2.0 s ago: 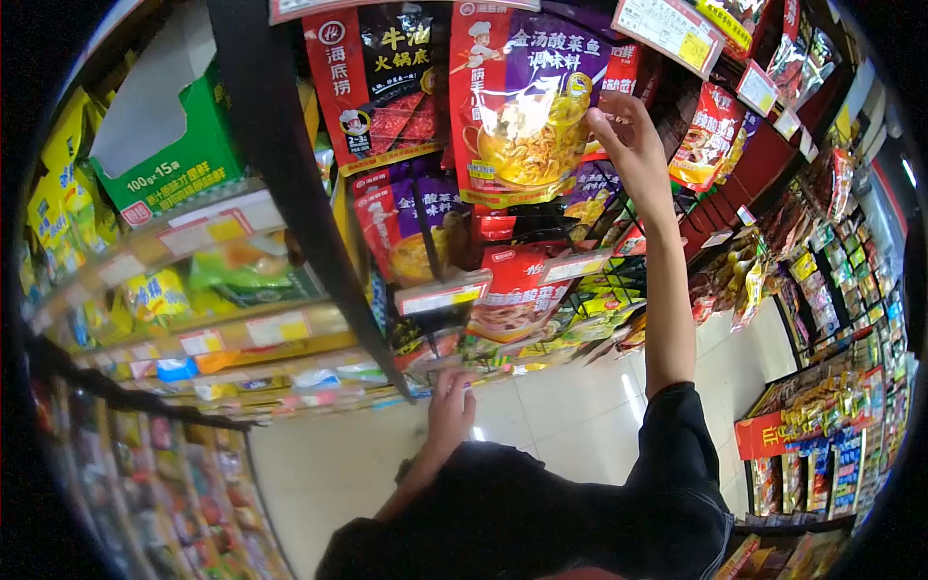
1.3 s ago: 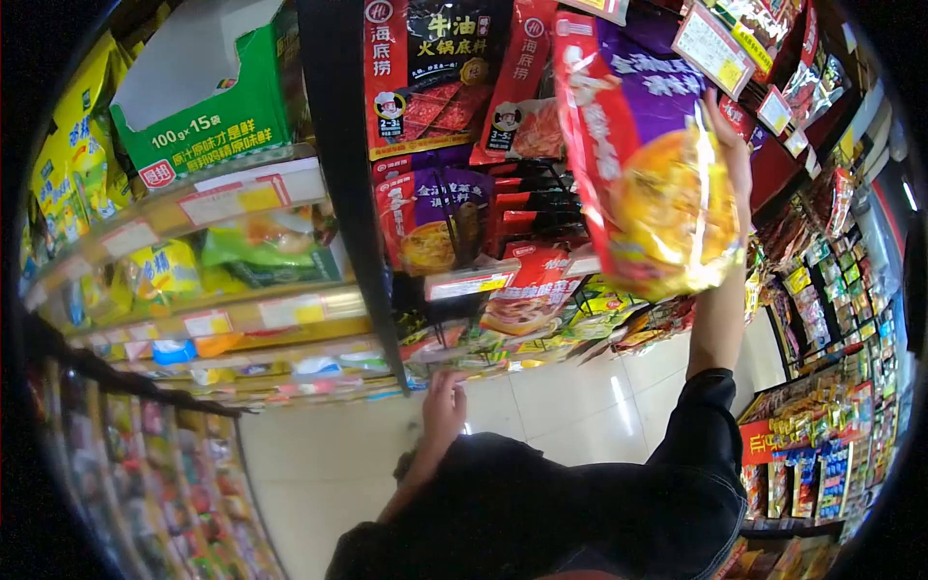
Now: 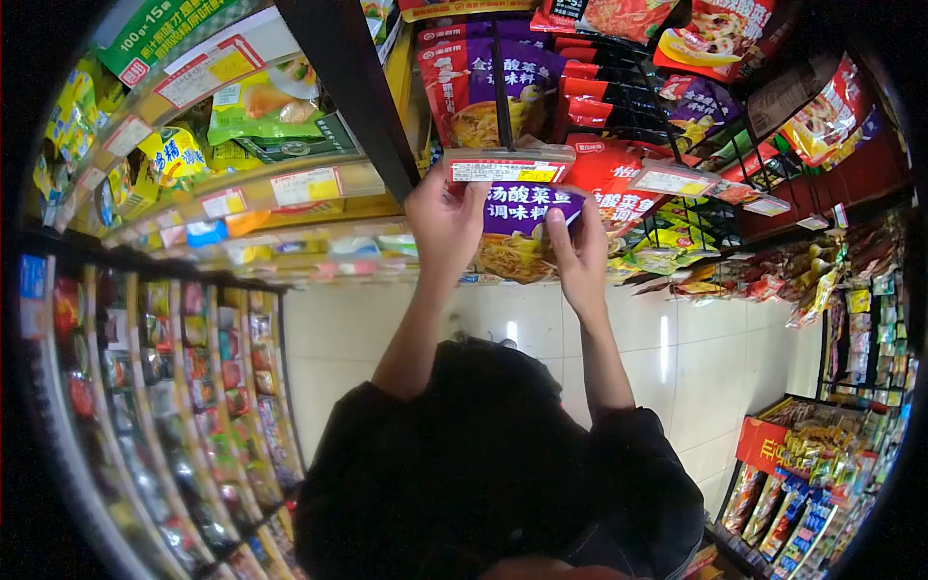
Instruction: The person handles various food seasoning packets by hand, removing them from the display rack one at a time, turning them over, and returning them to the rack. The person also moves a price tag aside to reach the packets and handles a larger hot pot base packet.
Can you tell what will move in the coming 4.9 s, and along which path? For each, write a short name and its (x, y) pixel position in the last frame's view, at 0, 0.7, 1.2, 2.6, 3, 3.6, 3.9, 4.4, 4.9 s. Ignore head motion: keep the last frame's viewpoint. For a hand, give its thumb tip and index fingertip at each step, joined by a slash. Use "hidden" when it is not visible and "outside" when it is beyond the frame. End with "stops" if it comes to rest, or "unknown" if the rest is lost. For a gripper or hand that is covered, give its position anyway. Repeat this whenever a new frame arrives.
purple and red golden-broth fish seasoning packet: (519, 220) (521, 207) (526, 200) (501, 97) (493, 103) stops
left hand: (485, 175)/(479, 165) (491, 162)/(487, 141) (494, 158)/(492, 140) (477, 60)/(465, 49) (491, 136)/(475, 92) (448, 375)/(451, 371) (448, 393)/(451, 392) (421, 429)/(417, 431) (410, 461)/(409, 455)
right hand: (554, 210)/(557, 192) (551, 192)/(559, 176) (559, 185)/(568, 167) (571, 278)/(570, 271) (553, 278)/(551, 271) (541, 285)/(537, 278) (540, 300)/(534, 290) (563, 431)/(552, 433) (561, 463)/(549, 457)

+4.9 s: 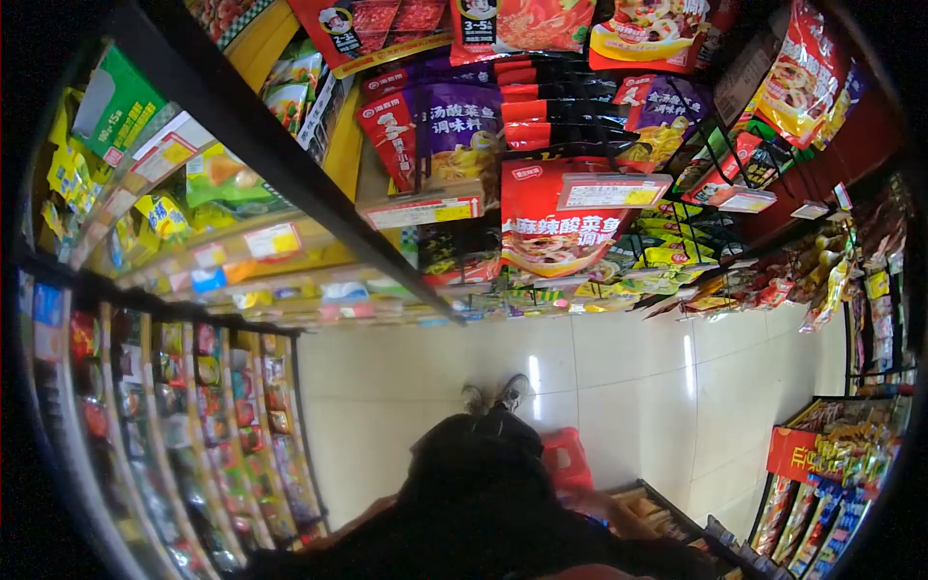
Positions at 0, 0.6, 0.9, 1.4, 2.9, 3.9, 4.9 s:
left hand: (409, 498)/(408, 492) (398, 488)/(400, 483) (391, 490)/(394, 485) (389, 469)/(396, 460) (455, 413)/(451, 411) (465, 413)/(461, 410) (467, 445)/(467, 443)
right hand: (561, 499)/(551, 493) (539, 507)/(528, 501) (531, 511)/(519, 505) (550, 498)/(541, 496) (556, 449)/(556, 450) (551, 414)/(555, 414) (550, 411)/(553, 412)

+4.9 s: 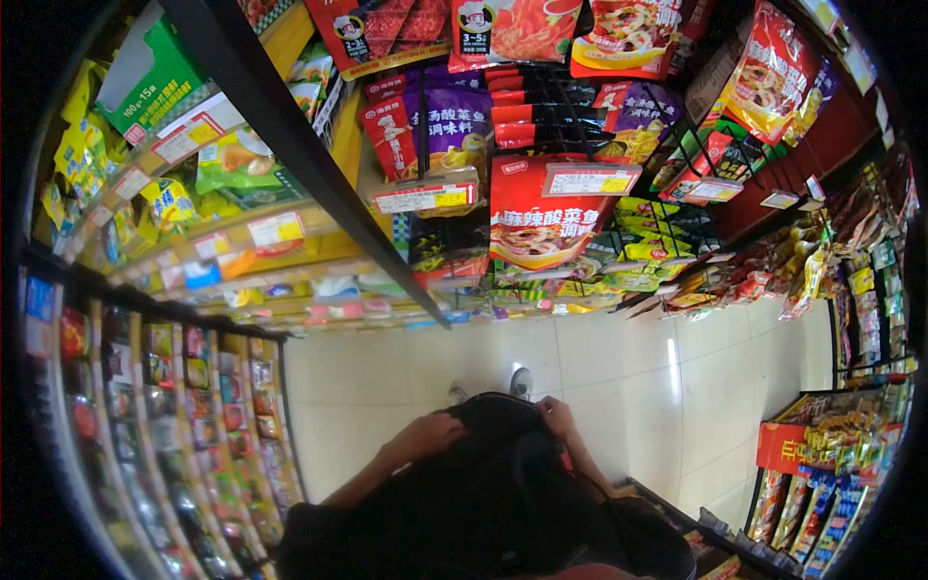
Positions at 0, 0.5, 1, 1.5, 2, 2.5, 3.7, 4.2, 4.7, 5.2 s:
left hand: (459, 435)/(458, 433) (449, 442)/(451, 437) (448, 451)/(452, 441) (448, 445)/(454, 440) (447, 447)/(455, 440) (446, 446)/(452, 440) (453, 447)/(459, 433) (455, 442)/(462, 432) (464, 432)/(472, 422) (463, 436)/(471, 424)

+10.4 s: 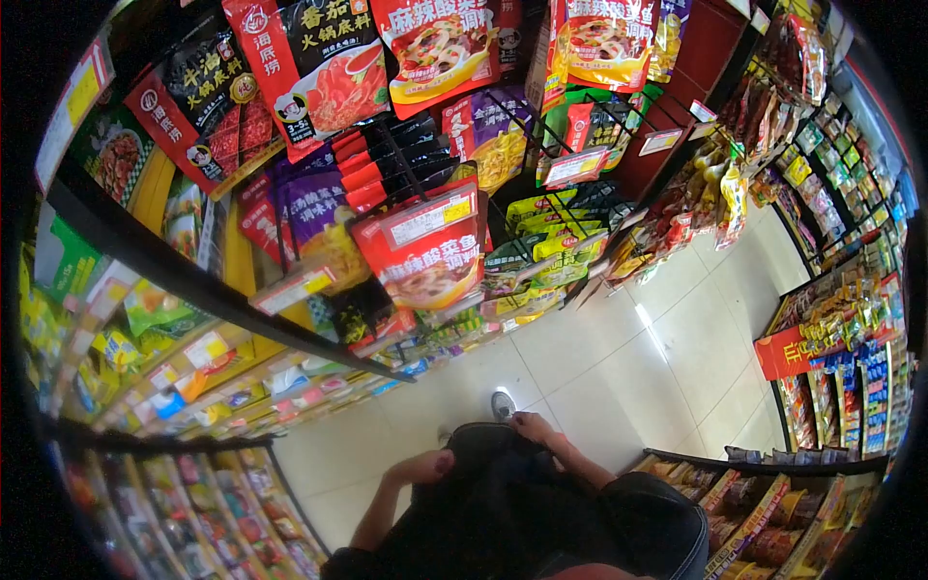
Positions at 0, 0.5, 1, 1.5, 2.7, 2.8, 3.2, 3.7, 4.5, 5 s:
left hand: (441, 475)/(447, 470) (441, 475)/(446, 469) (440, 475)/(446, 470) (440, 475)/(444, 471) (393, 363)/(394, 360) (373, 322)/(373, 312) (369, 260)/(362, 254) (375, 271)/(369, 269) (399, 299)/(395, 299) (406, 308)/(401, 308)

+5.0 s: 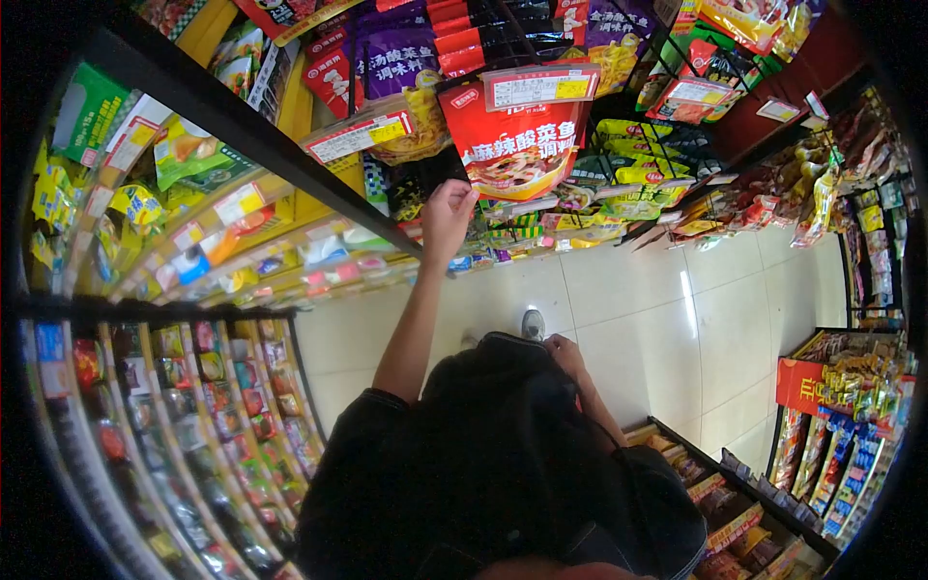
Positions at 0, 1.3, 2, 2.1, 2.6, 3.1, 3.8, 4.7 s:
left hand: (475, 192)/(469, 191) (485, 205)/(476, 201) (487, 211)/(473, 204) (490, 207)/(478, 194) (492, 198)/(482, 184) (492, 195)/(477, 190) (492, 198)/(475, 195) (497, 159)/(479, 146)

